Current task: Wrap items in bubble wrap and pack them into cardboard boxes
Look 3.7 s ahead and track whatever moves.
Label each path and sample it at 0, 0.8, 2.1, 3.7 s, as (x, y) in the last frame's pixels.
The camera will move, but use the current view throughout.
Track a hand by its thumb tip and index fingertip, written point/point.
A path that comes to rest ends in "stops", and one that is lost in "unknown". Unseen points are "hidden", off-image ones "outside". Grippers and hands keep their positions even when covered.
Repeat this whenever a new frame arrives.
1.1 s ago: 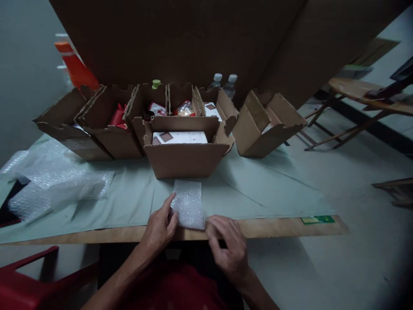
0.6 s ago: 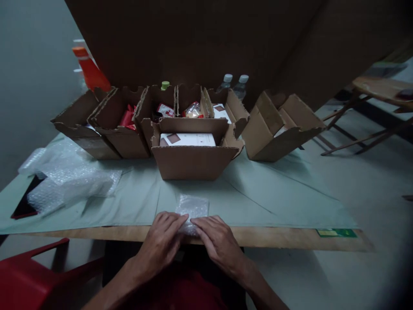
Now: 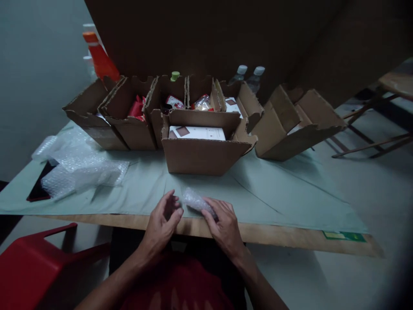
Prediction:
small bubble-wrapped item: (197, 203) (197, 217) (235, 132) (233, 139)
left hand: (182, 208)/(176, 191) (191, 226)/(185, 188) (198, 194)/(205, 180) (182, 159)/(171, 141)
right hand: (204, 209)/(200, 200) (200, 234)/(200, 195) (243, 129)/(243, 126) (225, 161)/(225, 151)

